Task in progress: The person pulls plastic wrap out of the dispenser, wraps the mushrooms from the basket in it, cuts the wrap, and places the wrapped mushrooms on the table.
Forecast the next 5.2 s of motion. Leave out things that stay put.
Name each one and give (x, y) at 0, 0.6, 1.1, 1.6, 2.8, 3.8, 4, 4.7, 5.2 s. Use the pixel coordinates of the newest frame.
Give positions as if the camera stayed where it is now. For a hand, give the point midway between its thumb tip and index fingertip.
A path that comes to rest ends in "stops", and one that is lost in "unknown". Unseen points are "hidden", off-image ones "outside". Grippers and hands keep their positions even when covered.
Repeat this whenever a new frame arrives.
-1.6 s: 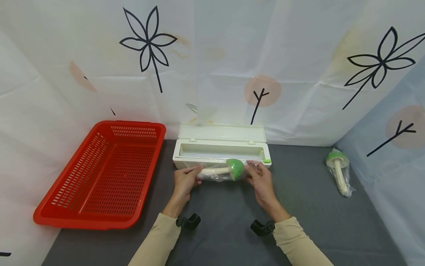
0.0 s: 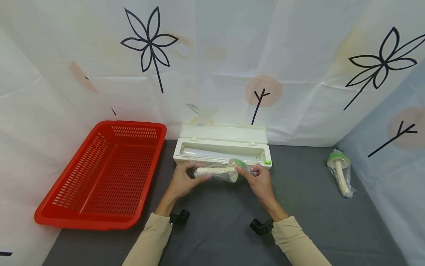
green-capped toy mushroom in plastic wrap: (222, 171) (225, 175) (224, 180) stops
small green sliding cutter: (268, 162) (268, 162) (268, 162) (268, 162) (268, 162) (255, 161) stops
left hand: (206, 174) (206, 178) (204, 185) (207, 183) (182, 159) (182, 160) (181, 161) (189, 155) (241, 160)
right hand: (244, 172) (246, 176) (245, 180) (240, 183) (261, 160) (255, 162) stops

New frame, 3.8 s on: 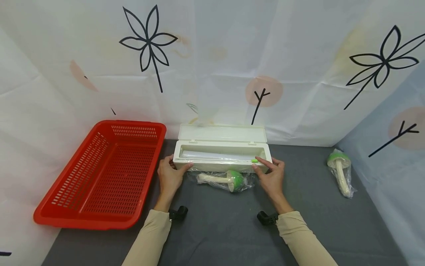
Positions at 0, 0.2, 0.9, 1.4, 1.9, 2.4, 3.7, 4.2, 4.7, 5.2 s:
small green sliding cutter: (255, 160) (255, 160) (255, 160) (255, 160) hidden hidden (245, 159) stops
left hand: (181, 160) (181, 160) (189, 154) (241, 160) (253, 159) (253, 159) (248, 158) (247, 158) (245, 160) (243, 162)

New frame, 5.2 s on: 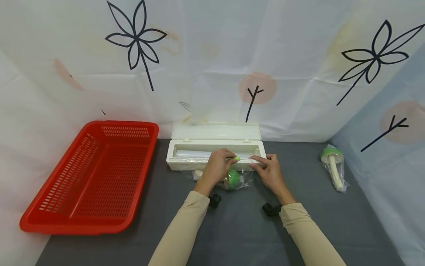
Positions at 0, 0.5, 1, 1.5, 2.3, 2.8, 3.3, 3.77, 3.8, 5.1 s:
small green sliding cutter: (237, 158) (234, 158) (230, 158) (223, 159) (217, 158) (215, 159) (203, 158) (192, 158) stops
left hand: (237, 160) (235, 160) (229, 160) (222, 160) (217, 160) (214, 160) (201, 160) (190, 160) (190, 160) (179, 154)

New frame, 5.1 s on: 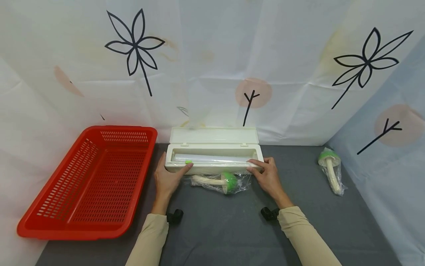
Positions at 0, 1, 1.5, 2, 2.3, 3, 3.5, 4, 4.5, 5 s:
small green sliding cutter: (188, 162) (174, 161) (168, 162) stops
left hand: (177, 158) (172, 156) (167, 157) (180, 177) (194, 180) (198, 182) (208, 185) (217, 194) (215, 189) (218, 185)
right hand: (248, 166) (248, 166) (248, 166) (256, 165) (258, 171) (241, 183) (234, 180) (231, 183) (232, 180) (228, 183)

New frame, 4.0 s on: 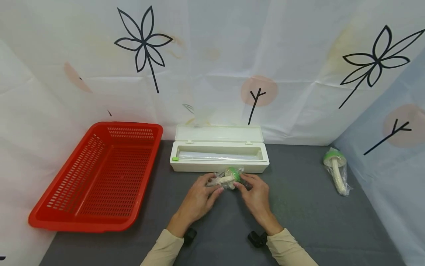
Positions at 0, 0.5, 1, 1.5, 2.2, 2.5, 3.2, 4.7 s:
green-capped toy mushroom in plastic wrap: (225, 179) (226, 178) (225, 181) (225, 190) (223, 187) (223, 185) (229, 188) (252, 196)
left hand: (221, 191) (219, 186) (222, 182) (221, 188) (220, 188) (208, 185) (217, 204) (198, 196)
right hand: (236, 180) (237, 178) (232, 181) (227, 190) (235, 186) (239, 183) (239, 179) (244, 212)

